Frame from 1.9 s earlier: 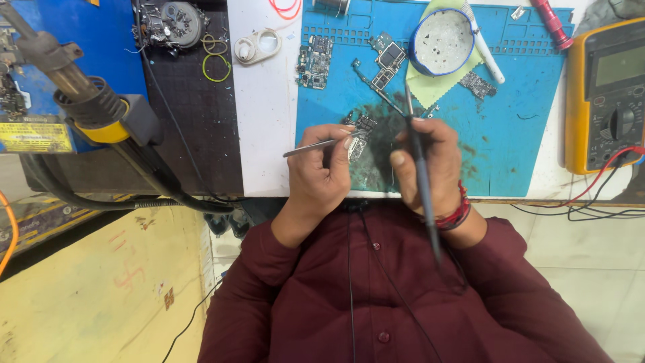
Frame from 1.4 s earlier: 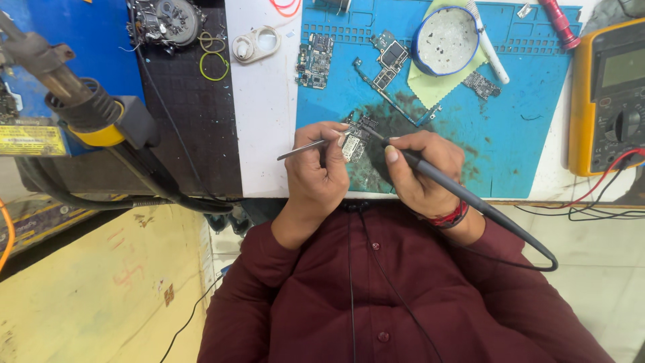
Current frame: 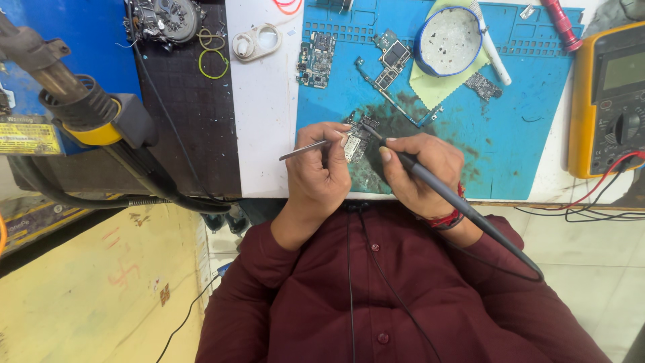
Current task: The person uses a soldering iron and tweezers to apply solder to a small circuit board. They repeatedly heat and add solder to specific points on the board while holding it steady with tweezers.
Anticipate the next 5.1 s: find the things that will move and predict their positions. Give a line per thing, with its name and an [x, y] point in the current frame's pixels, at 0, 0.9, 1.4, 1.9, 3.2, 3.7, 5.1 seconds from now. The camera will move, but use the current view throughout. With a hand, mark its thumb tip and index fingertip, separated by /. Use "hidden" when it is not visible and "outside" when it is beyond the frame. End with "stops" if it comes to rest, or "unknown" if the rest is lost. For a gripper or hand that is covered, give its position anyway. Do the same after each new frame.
grey soldering iron: [433, 182] [435, 178] [411, 175] [422, 170] [433, 183] [435, 183] [413, 193]
right hand: [384, 148]/[394, 145] [383, 145]/[392, 141] [385, 140]/[387, 125] [398, 141]/[415, 122] [386, 148]/[394, 146] [386, 147]/[394, 145] [378, 154]/[386, 149]

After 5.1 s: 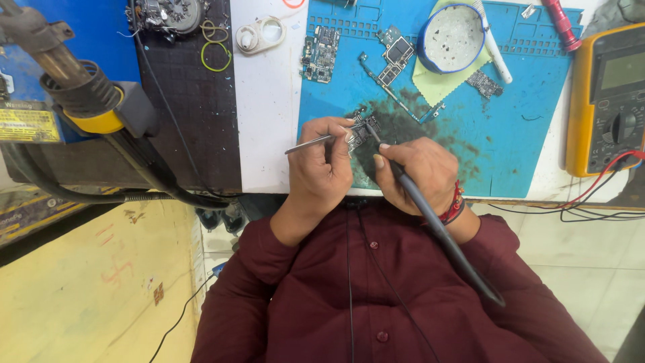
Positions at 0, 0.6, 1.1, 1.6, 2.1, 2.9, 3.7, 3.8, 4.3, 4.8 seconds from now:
grey soldering iron: [413, 192] [412, 191] [421, 189] [421, 190] [422, 190] [421, 190] [421, 190] [421, 190] [421, 189] [428, 183]

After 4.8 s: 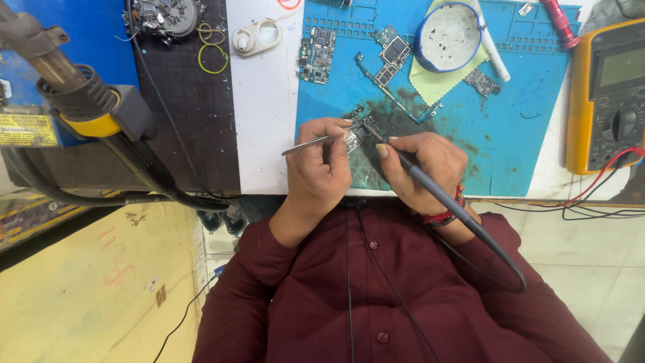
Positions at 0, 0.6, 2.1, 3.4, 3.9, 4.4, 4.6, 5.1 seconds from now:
grey soldering iron: [427, 183] [411, 183] [434, 177] [434, 177] [384, 167] [429, 178] [433, 189] [417, 191]
metal tweezers: [321, 139] [313, 143] [312, 138] [308, 137] [299, 141] [305, 139] [310, 138] [313, 137]
left hand: [343, 133]/[335, 128] [339, 135]/[328, 129] [337, 130]/[330, 126] [335, 131]/[327, 128] [327, 134]/[315, 127] [332, 132]/[323, 127] [336, 131]/[326, 127] [337, 130]/[328, 126]
right hand: [380, 147]/[397, 145] [376, 147]/[382, 135] [383, 144]/[391, 139] [390, 142]/[396, 139] [371, 148]/[363, 124] [394, 137]/[406, 124] [389, 153]/[393, 145] [377, 154]/[384, 148]

